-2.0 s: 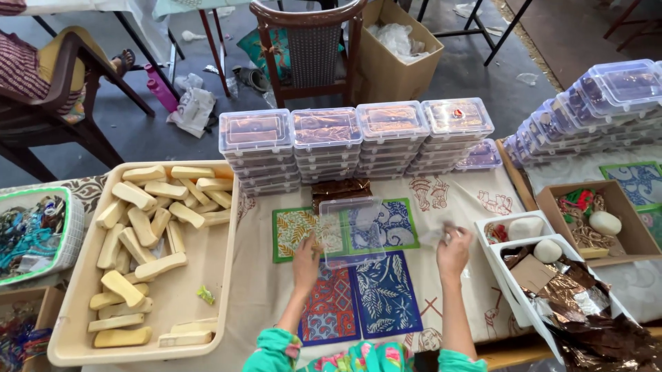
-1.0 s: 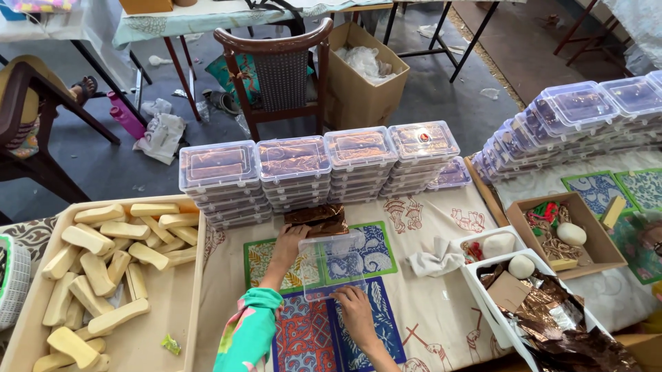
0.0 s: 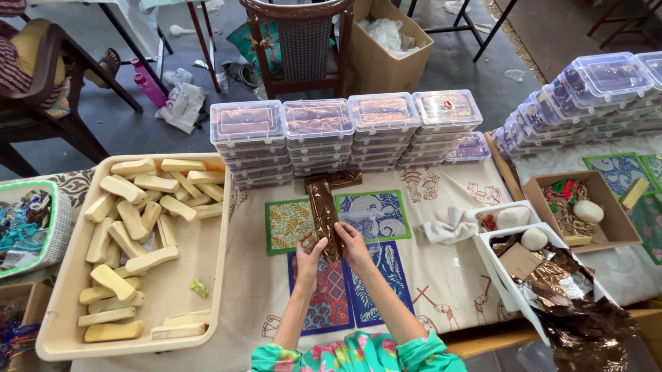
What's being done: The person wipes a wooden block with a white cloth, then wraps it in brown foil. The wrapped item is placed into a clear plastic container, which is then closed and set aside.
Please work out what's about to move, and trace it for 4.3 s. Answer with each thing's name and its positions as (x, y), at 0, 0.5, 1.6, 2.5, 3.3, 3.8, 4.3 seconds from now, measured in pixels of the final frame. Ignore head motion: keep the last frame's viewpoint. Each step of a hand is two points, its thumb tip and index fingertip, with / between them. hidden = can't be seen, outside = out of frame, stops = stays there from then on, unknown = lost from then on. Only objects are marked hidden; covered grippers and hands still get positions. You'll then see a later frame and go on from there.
clear plastic container with hinged lid: (357, 234) (357, 234) (343, 223) (343, 231) stops
brown foil-wrapped block: (325, 220) (332, 224) (338, 230) (339, 234) (346, 243) stops
left hand: (324, 241)/(311, 232) (334, 243)/(328, 232) (302, 217)/(314, 217) (326, 258)/(330, 251) (344, 253)/(336, 237) (341, 256)/(336, 237) (337, 257)/(336, 237)
right hand: (338, 225)/(332, 224) (349, 226)/(338, 224) (357, 229)/(356, 227) (349, 227)/(349, 224) (350, 235)/(348, 224) (349, 262)/(346, 234) (358, 248)/(352, 234)

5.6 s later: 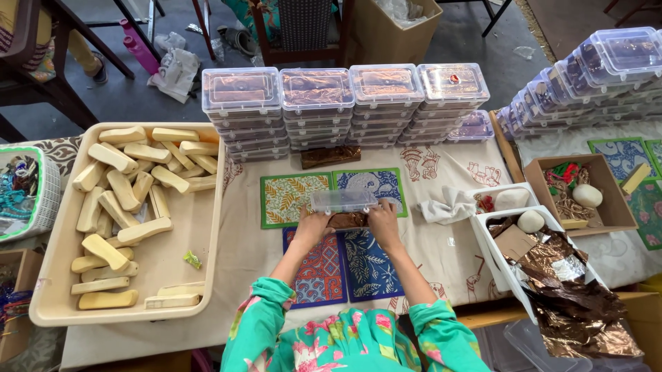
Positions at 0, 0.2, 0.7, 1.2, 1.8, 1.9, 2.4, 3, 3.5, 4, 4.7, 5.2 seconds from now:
brown foil-wrapped block: (331, 156) (331, 156) (331, 156) (331, 156) (331, 156) (331, 156) (331, 156) (331, 156) (334, 156) (300, 166) (335, 238) (348, 207)
left hand: (333, 231)/(334, 208) (333, 231)/(333, 209) (334, 231)/(334, 209) (321, 211)/(325, 203) (324, 212)/(320, 210) (331, 218)/(323, 212) (333, 235)/(325, 210) (319, 182)/(316, 160) (320, 168)/(325, 154) (305, 182)/(286, 173) (328, 256)/(315, 241) (334, 221)/(329, 205)
right hand: (370, 216)/(365, 210) (370, 216)/(368, 210) (352, 223)/(356, 208) (353, 232)/(353, 208) (354, 234)/(353, 209) (353, 233)/(352, 208) (353, 233)/(351, 205) (353, 231)/(350, 205) (351, 231)/(348, 201) (344, 221)/(347, 197) (351, 222)/(350, 215) (365, 200)/(361, 195)

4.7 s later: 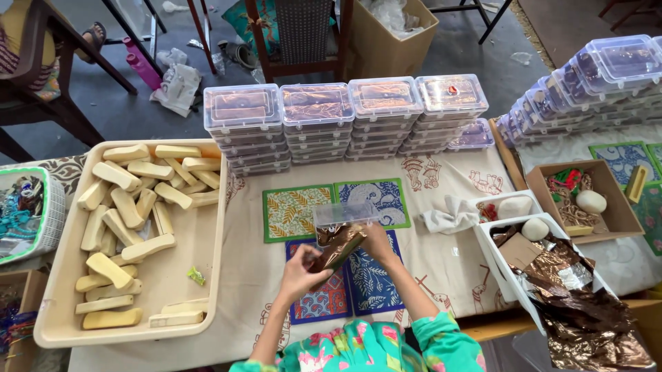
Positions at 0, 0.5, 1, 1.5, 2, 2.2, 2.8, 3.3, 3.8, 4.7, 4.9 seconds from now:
brown foil-wrapped block: (337, 251) (350, 219) (350, 207) (351, 212) (343, 213) (347, 211) (346, 216) (346, 217) (348, 216) (340, 218) (337, 218)
left hand: (330, 270)/(317, 254) (336, 234)/(330, 218) (336, 222)/(331, 206) (337, 224)/(333, 207) (335, 233)/(336, 225) (338, 227)/(336, 206) (337, 228)/(338, 207) (332, 224)/(335, 209) (333, 221)/(334, 208) (328, 230)/(323, 225) (327, 230)/(323, 220)
right hand: (353, 234)/(352, 226) (367, 212)/(363, 206) (357, 227)/(357, 221) (357, 210)/(354, 208) (356, 206)/(357, 205) (354, 207)/(354, 206) (353, 212)/(363, 203) (362, 213)/(369, 207) (371, 218)/(370, 203) (348, 224)/(344, 214) (348, 224)/(343, 213)

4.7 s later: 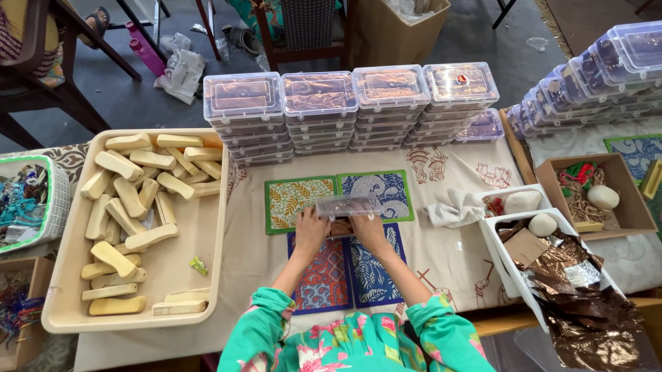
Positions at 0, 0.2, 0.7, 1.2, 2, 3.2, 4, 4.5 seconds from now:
clear plastic container with hinged lid: (348, 216) (345, 214) (345, 215) (345, 216) (350, 216) (346, 216) (349, 219) (375, 220)
brown foil-wrapped block: (342, 211) (341, 211) (342, 211) (340, 214) (357, 218) stops
left hand: (330, 222)/(326, 217) (329, 222)/(325, 213) (321, 216)/(326, 200) (316, 217)/(320, 205) (329, 212)/(323, 196) (340, 241)/(343, 216) (329, 228)/(316, 221) (353, 228)/(340, 218)
right hand: (351, 217)/(346, 207) (351, 217)/(345, 205) (350, 216)/(344, 205) (350, 217)/(345, 205) (384, 202)/(383, 192) (365, 237)/(365, 214) (369, 229)/(381, 219) (395, 231)/(391, 227)

